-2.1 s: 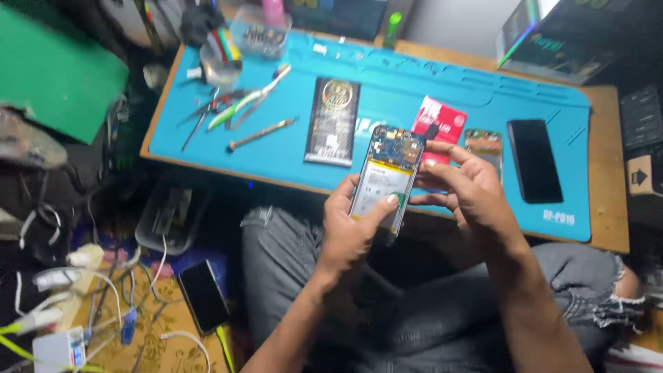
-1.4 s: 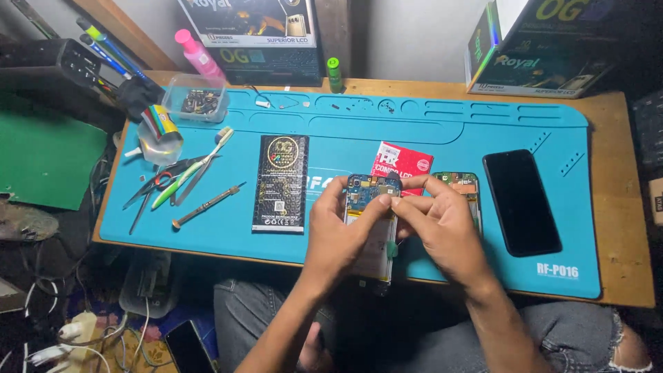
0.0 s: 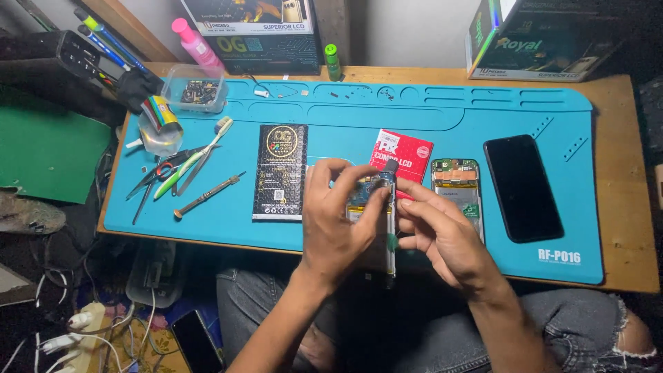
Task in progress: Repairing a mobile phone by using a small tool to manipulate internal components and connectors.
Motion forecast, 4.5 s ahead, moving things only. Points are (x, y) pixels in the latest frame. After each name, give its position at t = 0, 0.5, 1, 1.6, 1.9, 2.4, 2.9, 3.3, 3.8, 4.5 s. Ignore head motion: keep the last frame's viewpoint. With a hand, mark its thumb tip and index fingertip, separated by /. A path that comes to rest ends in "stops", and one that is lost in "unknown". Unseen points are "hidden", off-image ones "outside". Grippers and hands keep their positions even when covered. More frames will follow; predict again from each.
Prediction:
opened phone with blue circuit board: (374, 228) (383, 237) (386, 241) (389, 241) stops
left hand: (384, 188)/(375, 170) (389, 200)/(390, 194) (386, 195)/(387, 196) (390, 196)/(393, 197) (392, 194)/(395, 194) (382, 194)/(369, 166) (395, 193)/(385, 171) (392, 193)/(385, 174) (390, 190)/(385, 176) (387, 194)/(384, 181)
right hand: (405, 202)/(384, 178) (400, 210)/(385, 184) (396, 207)/(381, 186) (396, 209)/(382, 185) (395, 209)/(381, 186) (400, 203)/(385, 182) (395, 203)/(381, 182) (396, 202)/(381, 181) (392, 210)/(380, 187) (393, 210)/(381, 186)

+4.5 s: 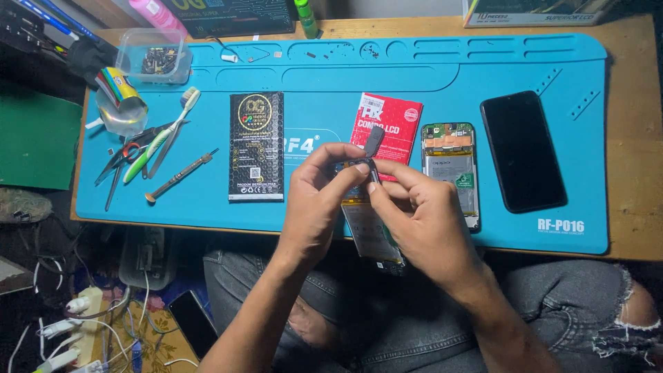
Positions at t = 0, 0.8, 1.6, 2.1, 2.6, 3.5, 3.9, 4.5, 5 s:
opened phone with blue circuit board: (369, 216) (367, 216) (372, 216) (372, 218) (372, 217) (387, 202) (399, 188) (361, 157) (448, 107)
left hand: (366, 168)/(364, 152) (369, 173)/(366, 153) (370, 172)/(367, 153) (372, 171)/(368, 154) (373, 171)/(369, 153) (367, 203)/(357, 175) (386, 245)/(389, 221) (361, 215)/(364, 196) (181, 179)/(174, 164)
right hand: (372, 186)/(358, 159) (371, 184)/(359, 156) (372, 182)/(358, 157) (375, 184)/(361, 159) (375, 180)/(358, 158) (408, 158)/(402, 146) (434, 148)/(426, 141) (375, 213)/(365, 158) (442, 166)/(447, 115)

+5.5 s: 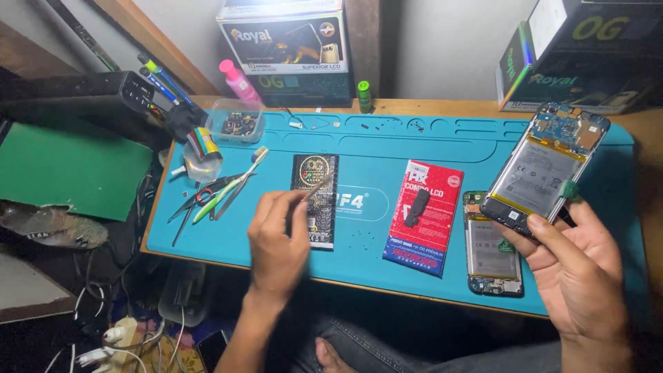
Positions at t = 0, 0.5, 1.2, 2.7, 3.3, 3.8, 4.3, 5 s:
opened phone with blue circuit board: (545, 170) (550, 170) (546, 168) (526, 210) (521, 210) (529, 208) (530, 208) (537, 205)
small gold precision screwdriver: (300, 201) (376, 161) (372, 130) (447, 243) (447, 245) (444, 251) (444, 253) (451, 271)
left hand: (300, 204)/(304, 194) (372, 168)/(374, 159) (370, 133)/(371, 129) (443, 254)/(448, 246) (444, 255)/(449, 247) (437, 262)/(444, 256) (438, 264)/(443, 262) (444, 278)/(452, 275)
right hand: (533, 219)/(534, 186) (542, 214)/(545, 176) (540, 213)/(539, 174) (484, 232)/(485, 193) (480, 233)/(485, 190) (489, 230)/(490, 189) (490, 229)/(492, 190) (613, 215)/(499, 181)

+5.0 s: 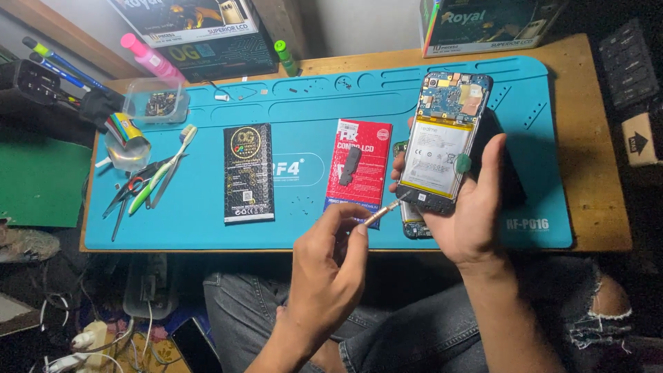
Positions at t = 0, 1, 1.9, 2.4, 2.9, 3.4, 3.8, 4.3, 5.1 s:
small gold precision screwdriver: (372, 220) (388, 229) (399, 225) (364, 200) (364, 199) (360, 207) (362, 208) (363, 219) (387, 222)
left hand: (361, 227)/(369, 223) (398, 234)/(403, 219) (413, 216)/(391, 234) (374, 206)/(367, 190) (370, 209)/(364, 193) (366, 212)/(364, 198) (371, 211)/(369, 198) (374, 217)/(373, 210) (395, 223)/(396, 219)
right hand: (503, 141)/(411, 126) (480, 143)/(415, 128) (479, 145)/(415, 131) (409, 175)/(404, 136) (391, 180)/(400, 138) (397, 175)/(399, 139) (398, 175)/(401, 139) (452, 151)/(397, 133) (473, 148)/(400, 133)

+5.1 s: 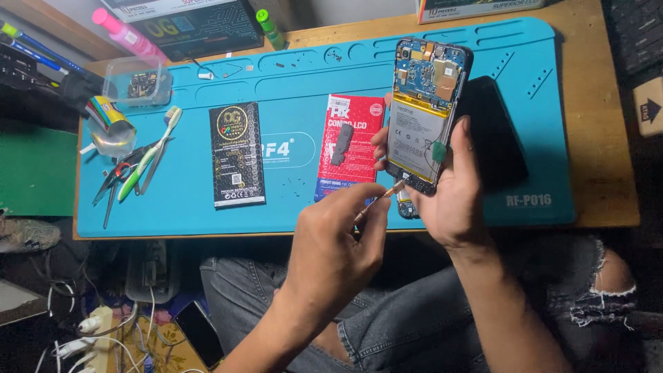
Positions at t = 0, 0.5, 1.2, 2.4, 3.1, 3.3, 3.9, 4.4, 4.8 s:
opened phone with blue circuit board: (427, 116) (430, 114) (433, 113) (434, 122) (439, 121) (438, 122) (445, 108) (440, 110) (436, 110)
small gold precision screwdriver: (377, 202) (392, 195) (388, 195) (361, 172) (356, 187) (356, 185) (386, 218) (389, 217) (401, 206)
left hand: (385, 203)/(386, 198) (395, 195)/(376, 214) (400, 197)/(397, 172) (363, 178)/(361, 163) (365, 183)/(368, 174) (363, 182)/(369, 176) (404, 214)/(404, 208) (406, 211)/(405, 204) (405, 207)/(389, 219)
right hand: (469, 119)/(390, 106) (470, 121)/(394, 108) (472, 122)/(401, 105) (391, 157)/(394, 110) (396, 150)/(402, 105) (392, 152)/(399, 106) (483, 114)/(410, 93) (477, 119)/(409, 97) (472, 118)/(403, 105)

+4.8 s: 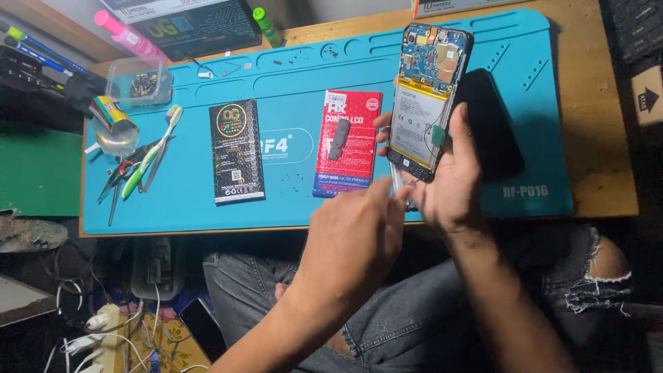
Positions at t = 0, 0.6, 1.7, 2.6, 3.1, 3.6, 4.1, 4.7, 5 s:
opened phone with blue circuit board: (429, 102) (437, 101) (418, 118) (422, 115) (411, 109) (407, 110) (408, 110) (409, 112) (414, 113)
small gold precision screwdriver: (396, 197) (391, 200) (345, 167) (342, 178) (370, 211) (372, 210) (380, 207) (390, 197) (399, 197)
left hand: (399, 198)/(384, 211) (396, 195)/(372, 226) (340, 162)/(360, 164) (337, 178)/(354, 175) (380, 202)/(390, 201) (382, 200)/(391, 201) (407, 202)/(388, 164) (401, 195)/(381, 214) (402, 203)/(398, 213)
right hand: (463, 109)/(397, 98) (487, 108)/(402, 86) (368, 158)/(384, 117) (379, 145)/(383, 99) (451, 109)/(381, 100) (444, 113)/(379, 103) (463, 115)/(375, 118) (464, 118)/(380, 114) (465, 119)/(386, 102)

